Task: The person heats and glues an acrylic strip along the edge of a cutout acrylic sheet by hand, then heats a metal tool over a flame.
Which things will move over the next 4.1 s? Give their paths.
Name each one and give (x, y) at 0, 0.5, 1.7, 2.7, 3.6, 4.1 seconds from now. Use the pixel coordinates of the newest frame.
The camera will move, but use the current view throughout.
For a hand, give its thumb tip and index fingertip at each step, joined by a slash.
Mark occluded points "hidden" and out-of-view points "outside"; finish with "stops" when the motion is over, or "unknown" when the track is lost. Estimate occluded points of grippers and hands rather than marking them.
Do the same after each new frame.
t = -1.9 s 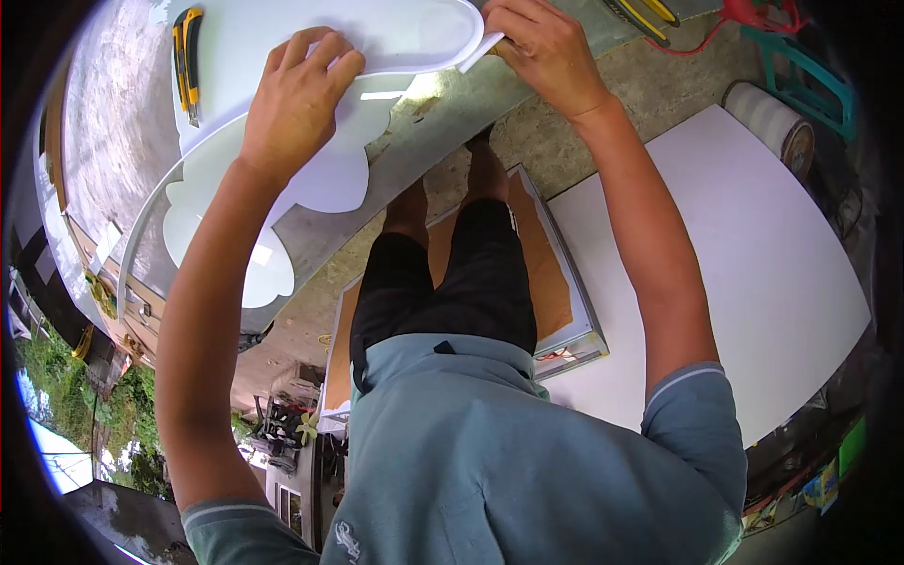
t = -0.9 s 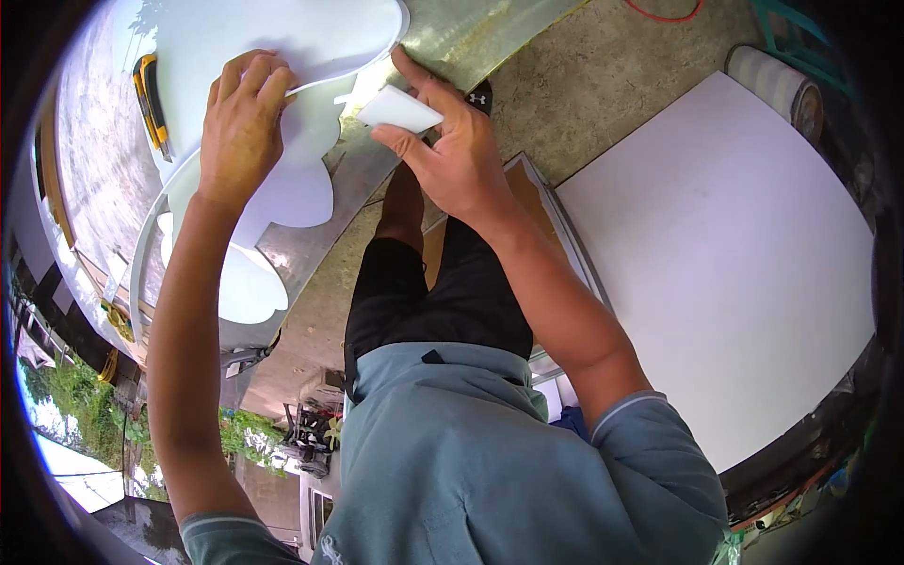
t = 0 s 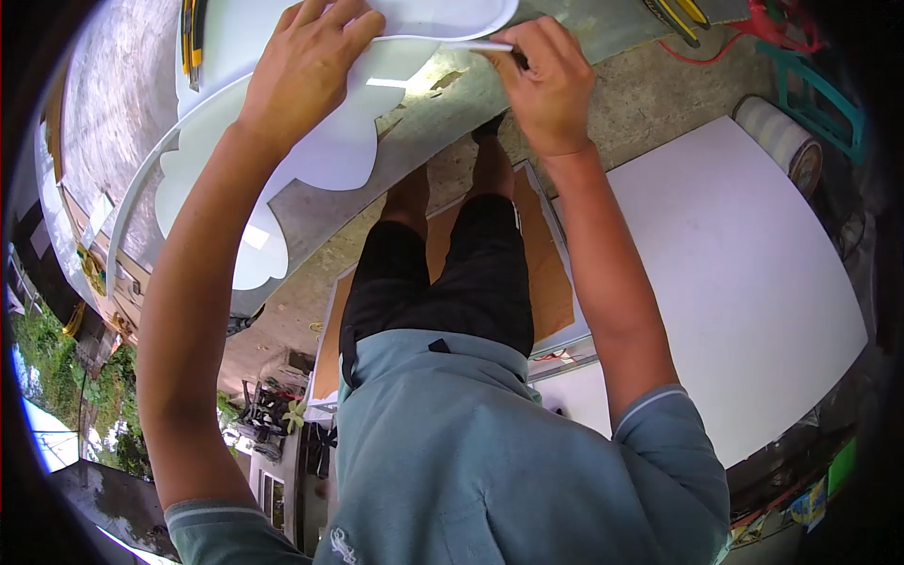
long white acrylic strip: (233, 79) (236, 82) (218, 78) hidden (207, 78) (208, 84)
right hand: (491, 48)/(502, 45) (476, 50)/(499, 49) (482, 54)/outside stops

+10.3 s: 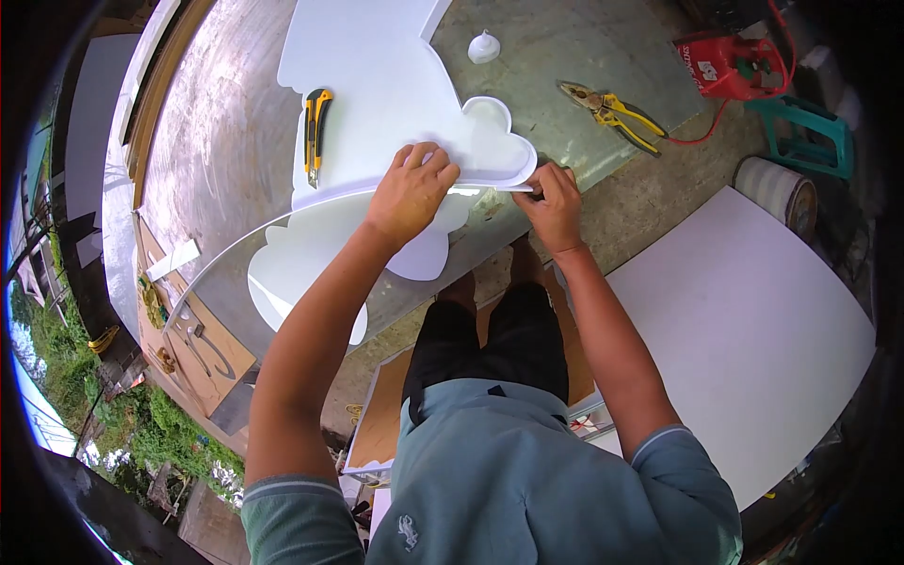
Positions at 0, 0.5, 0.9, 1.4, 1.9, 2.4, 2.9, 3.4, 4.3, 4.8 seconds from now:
small white rectangular plastic piece: (514, 188) (514, 192) (515, 194) (514, 188) (514, 190) (544, 199) (521, 191) stops
right hand: (518, 188)/(530, 184) (525, 190)/(533, 187) (531, 193)/(533, 186) (520, 190)/(529, 184) (520, 193)/(530, 188) (547, 203)/(558, 200) (522, 196)/(531, 193) stops

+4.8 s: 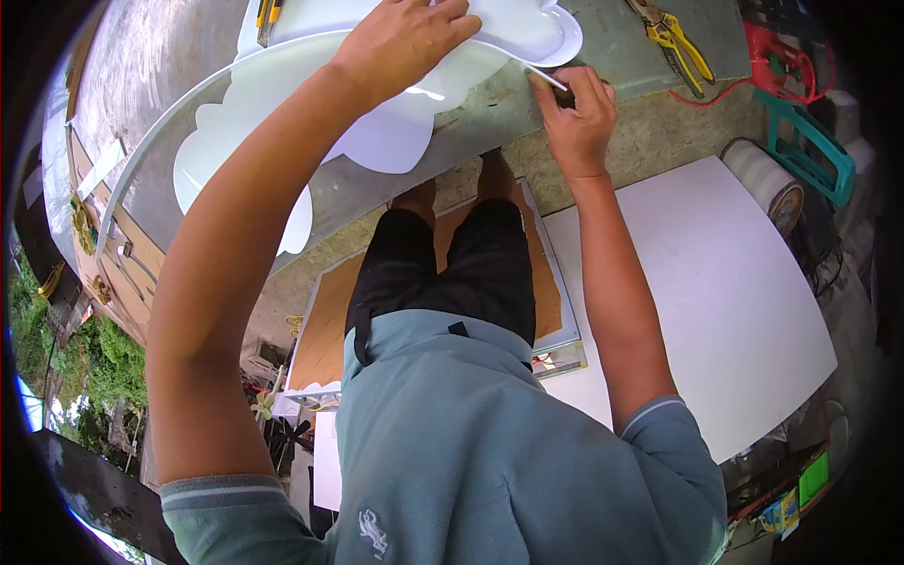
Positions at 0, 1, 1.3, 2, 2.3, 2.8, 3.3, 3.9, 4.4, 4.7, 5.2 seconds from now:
small white rectangular plastic piece: (547, 78) (543, 79) (547, 74) (545, 73) (544, 76) (575, 82) (558, 52) (552, 56) (547, 62) (540, 61) (533, 59)
long white acrylic strip: (299, 38) (300, 37) (301, 36) (298, 38) (296, 39) (295, 39) (298, 40) (285, 48) stops
right hand: (537, 81)/(553, 85) (541, 87)/(554, 85) (537, 81)/(555, 83) (538, 78)/(555, 80) (539, 79)/(556, 81) (569, 90)/(574, 81) (575, 40)/(580, 41) (564, 38)/(565, 42) (555, 51)/(559, 51) (547, 44)/(546, 46) (547, 42)/(544, 45)

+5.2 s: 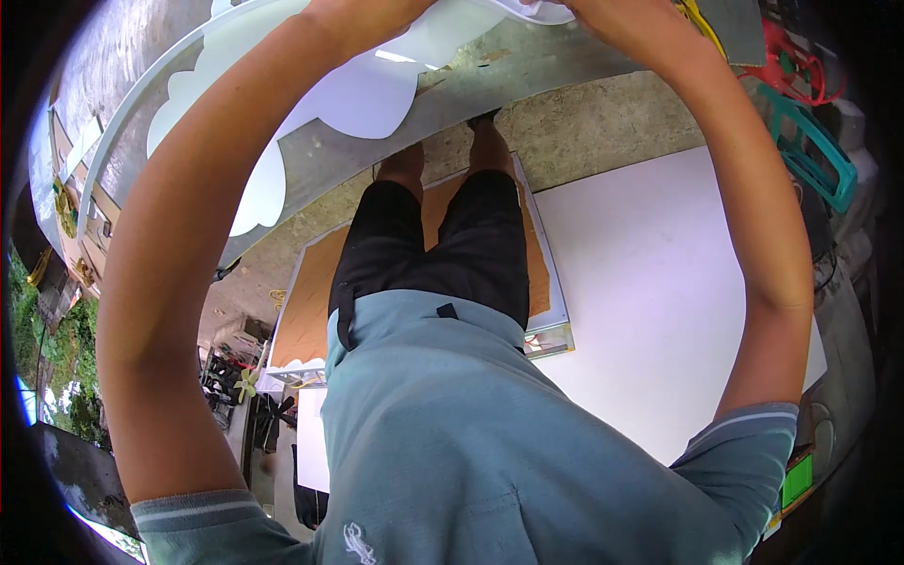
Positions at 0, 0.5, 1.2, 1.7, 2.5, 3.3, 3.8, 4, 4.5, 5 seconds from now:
small white rectangular plastic piece: (534, 10) (613, 0) (538, 40) (532, 44) (627, 15) stops
long white acrylic strip: (254, 7) (257, 2) outside outside outside outside outside outside outside hidden
right hand: outside/(547, 1) (594, 15)/outside (530, 44)/(547, 50) (531, 47)/(546, 52) outside unknown

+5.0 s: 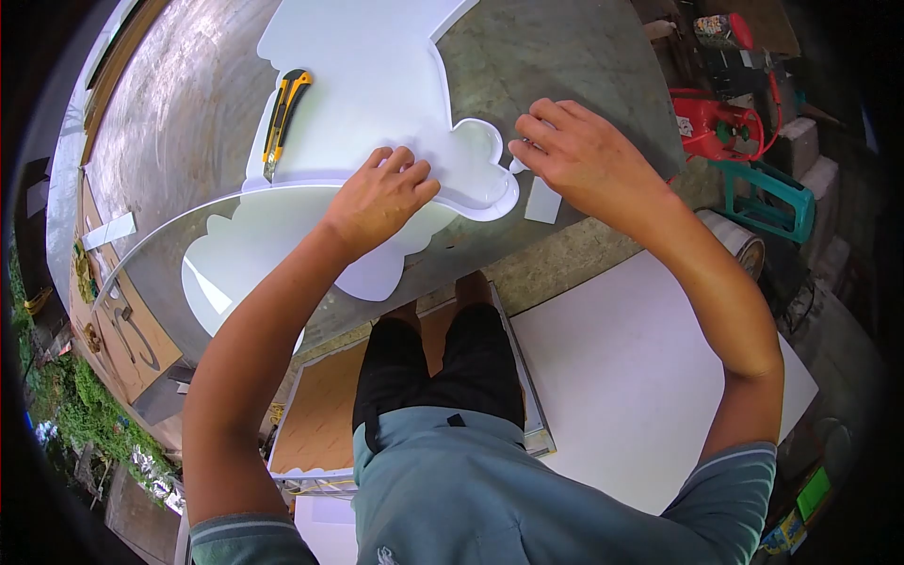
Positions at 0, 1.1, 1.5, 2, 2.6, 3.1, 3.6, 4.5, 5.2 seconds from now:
small white glue bottle: (518, 164) (577, 95) hidden hidden hidden hidden hidden hidden hidden
right hand: (546, 161)/(539, 152) (572, 97)/(588, 81) (492, 215)/(529, 185) (485, 214)/(525, 181) (485, 214)/(523, 181) (496, 203)/(517, 186) (488, 210)/(516, 182) (481, 215)/(516, 182) (504, 213)/(529, 190)

